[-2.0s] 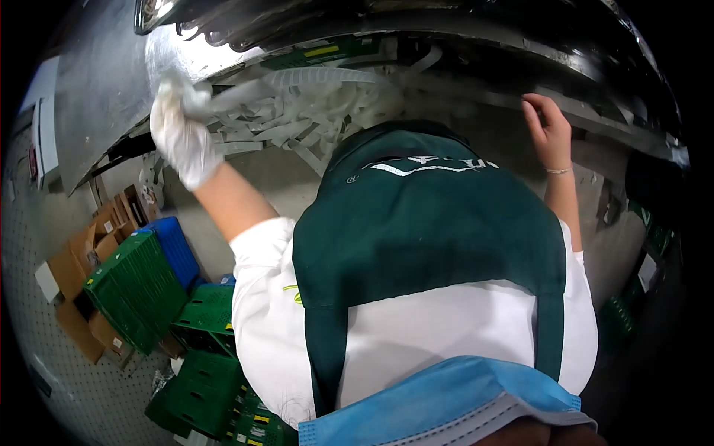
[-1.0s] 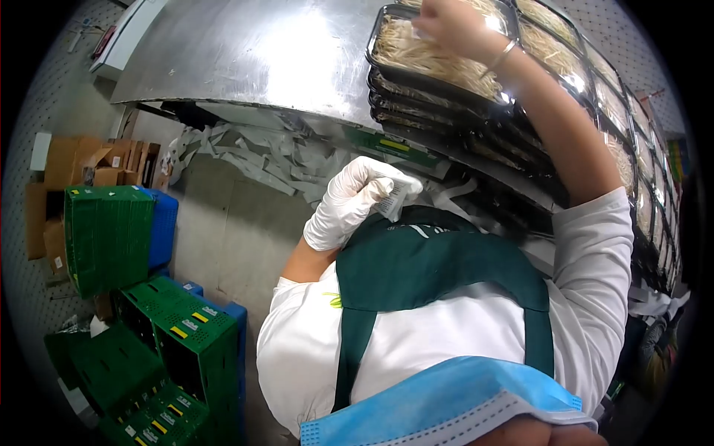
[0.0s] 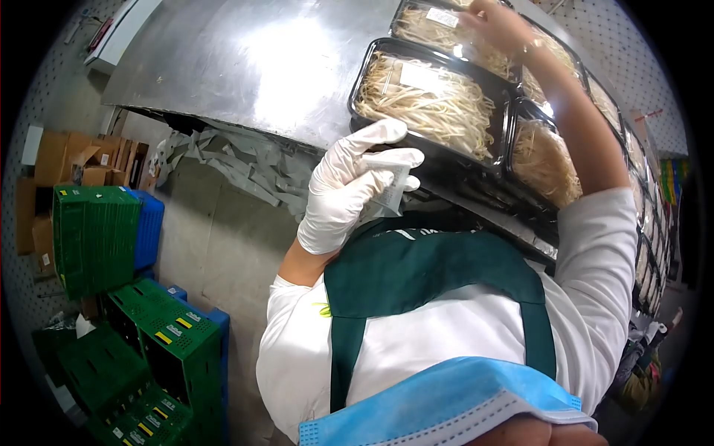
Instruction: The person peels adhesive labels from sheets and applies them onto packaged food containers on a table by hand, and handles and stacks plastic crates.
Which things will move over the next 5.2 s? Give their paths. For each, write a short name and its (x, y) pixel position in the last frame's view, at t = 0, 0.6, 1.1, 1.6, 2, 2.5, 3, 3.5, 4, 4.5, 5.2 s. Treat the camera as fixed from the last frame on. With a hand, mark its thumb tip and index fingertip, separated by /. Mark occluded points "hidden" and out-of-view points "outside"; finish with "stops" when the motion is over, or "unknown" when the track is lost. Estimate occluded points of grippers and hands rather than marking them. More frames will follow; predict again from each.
strip of white labels: (390, 187) (384, 176) (476, 153) (505, 195) (516, 187) (510, 217) (502, 242) (542, 250) (599, 276) (598, 265) (601, 241)
left hand: (390, 170)/(394, 140) (379, 170)/(373, 144) (478, 155)/(486, 150) (502, 194)/(514, 173) (524, 198)/(524, 182) (510, 205)/(513, 201) (502, 237)/(516, 229) (547, 253)/(554, 239) (603, 268)/(606, 263) (601, 259)/(604, 252) (603, 239)/(605, 229)
right hand: (451, 21)/(463, 19) outside (507, 133)/(509, 113) (556, 43)/(560, 42) (563, 98)/(564, 91) (553, 145)/(552, 118) (548, 133)/(558, 136) (578, 242)/(585, 236) (617, 206)/(619, 203) (611, 129)/(609, 127) (611, 102)/(609, 97)

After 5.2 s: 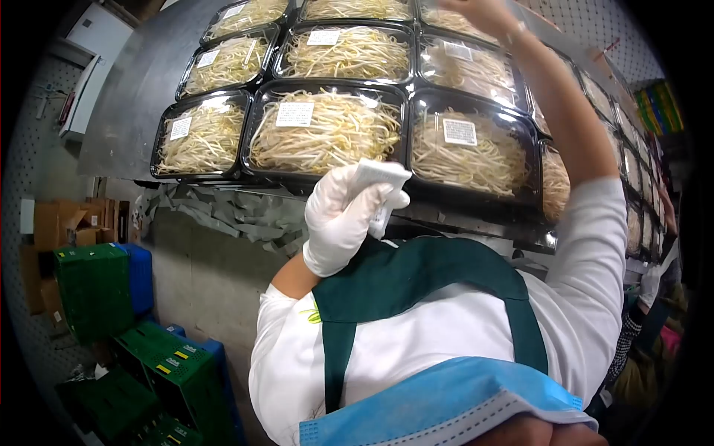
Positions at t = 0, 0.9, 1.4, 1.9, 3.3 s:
strip of white labels: (382, 190) (525, 225) (551, 244) (543, 249) (573, 275)
left hand: (383, 185)/(392, 168) (527, 217)/(528, 208) (552, 243)/(555, 221) (538, 250)/(550, 234) (575, 269)/(578, 263)
right hand: (438, 8)/(442, 5) (542, 48)/(543, 47) (567, 113)/(555, 103) (548, 93)/(553, 90) (617, 198)/(618, 197)

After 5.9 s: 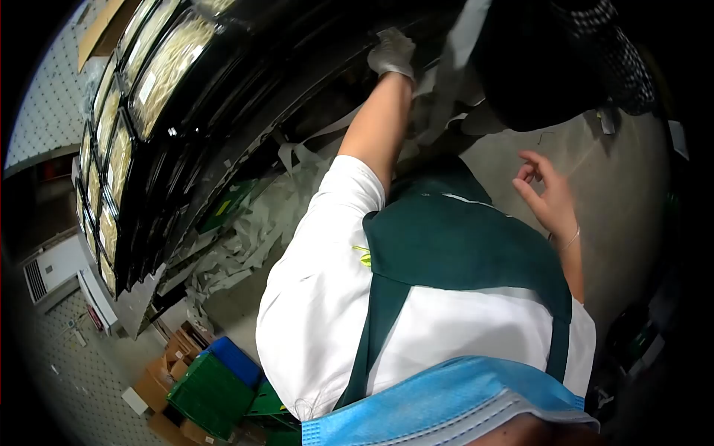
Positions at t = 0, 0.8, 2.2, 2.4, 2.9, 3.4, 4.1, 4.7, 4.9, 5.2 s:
strip of white labels: hidden hidden (368, 38) (368, 38) (368, 38) (367, 46) (492, 143) outside outside (445, 35)
left hand: (386, 49)/(384, 44) (551, 99)/(545, 97) (418, 86)/(411, 85) (379, 92)/(372, 95) (347, 58)/(345, 60) (361, 47)/(357, 49) (542, 181)/(538, 185) outside outside (433, 12)/(421, 4)
right hand: (519, 181)/(521, 153) (563, 244)/(563, 247) (560, 105)/(556, 100) (542, 92)/(539, 88) (517, 53)/(516, 54) (500, 36)/(498, 37) (481, 30)/(473, 30) outside outside outside

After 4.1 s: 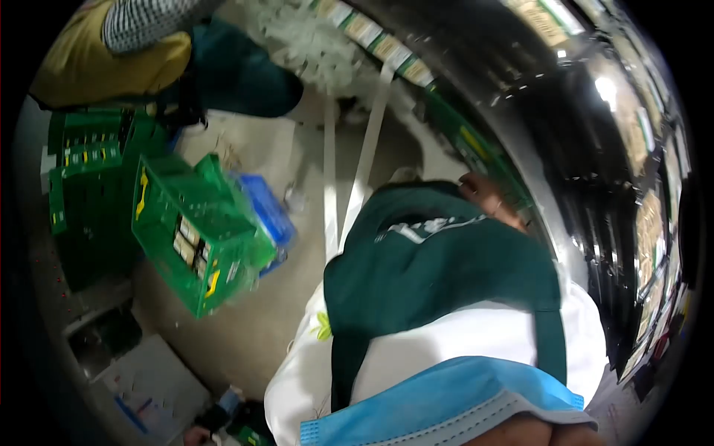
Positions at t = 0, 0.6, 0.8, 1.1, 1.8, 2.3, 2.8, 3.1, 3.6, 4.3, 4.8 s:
strip of white labels: (351, 212) (518, 180) (493, 151) (296, 59) (251, 9) outside outside outside (295, 82) (367, 19) (334, 47)
left hand: (315, 267)/(315, 264) (527, 161)/(532, 149) (474, 152)/(493, 137) (308, 38)/(321, 28) (254, 0)/(259, 0) outside outside outside (295, 68)/(306, 55) (375, 21)/(386, 6) (336, 36)/(355, 23)
right hand: (462, 187)/(462, 179) (522, 175)/(535, 159) (483, 161)/(494, 152) outside outside outside unknown

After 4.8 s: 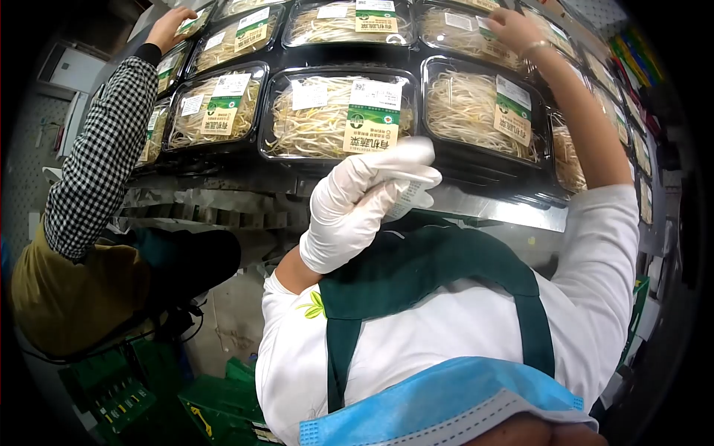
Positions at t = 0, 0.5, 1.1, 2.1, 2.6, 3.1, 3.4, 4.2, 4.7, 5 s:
strip of white labels: (408, 192) (415, 194) (537, 206) (562, 199) (550, 150) (557, 179) (609, 205) (637, 207) (626, 220) (631, 227)
left hand: (402, 180)/(417, 156) (412, 197)/(425, 188) (541, 208)/(545, 196) (561, 203)/(568, 185) (555, 158)/(554, 151) (555, 182)/(564, 154) (604, 197)/(606, 187) (634, 208)/(634, 203) (627, 214)/(623, 205) (633, 221)/(628, 219)
right hand: (473, 23)/(479, 25) (456, 81)/(472, 81) (584, 151)/(582, 147) (546, 51)/(552, 51) (563, 77)/(559, 64) (536, 18)/(541, 18) (616, 203)/(615, 180) (644, 201)/(639, 186) (605, 97)/(607, 95) (635, 225)/(636, 215)

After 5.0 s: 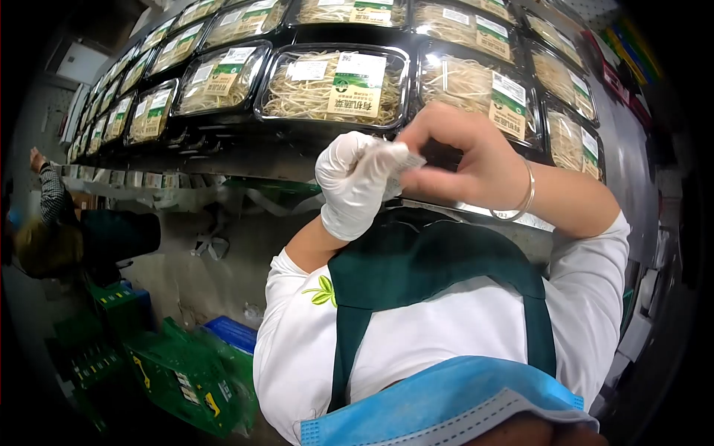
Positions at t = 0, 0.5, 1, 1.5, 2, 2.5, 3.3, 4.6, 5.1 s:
strip of white labels: (399, 167) (421, 171) (504, 202) (590, 202) (552, 192) (542, 169) (335, 216) hidden hidden
sheet of round green stickers: hidden hidden (597, 192) (597, 192) (597, 192) (597, 192) (597, 192) (645, 239) (531, 279)
left hand: (406, 156)/(399, 155) (416, 168)/(436, 133) (506, 199)/(514, 183) (586, 197)/(582, 204) (548, 187)/(555, 167) (545, 171)/(547, 160) (329, 206)/(333, 202) (607, 252)/(626, 231) (531, 268)/(534, 257)
right hand: (416, 163)/(412, 142) (489, 71)/(506, 68) (576, 140)/(578, 139) (597, 218)/(601, 192) (566, 67)/(572, 70) (571, 37)/(567, 36) (576, 74)/(566, 64) (648, 250)/(647, 245) (590, 277)/(610, 253)

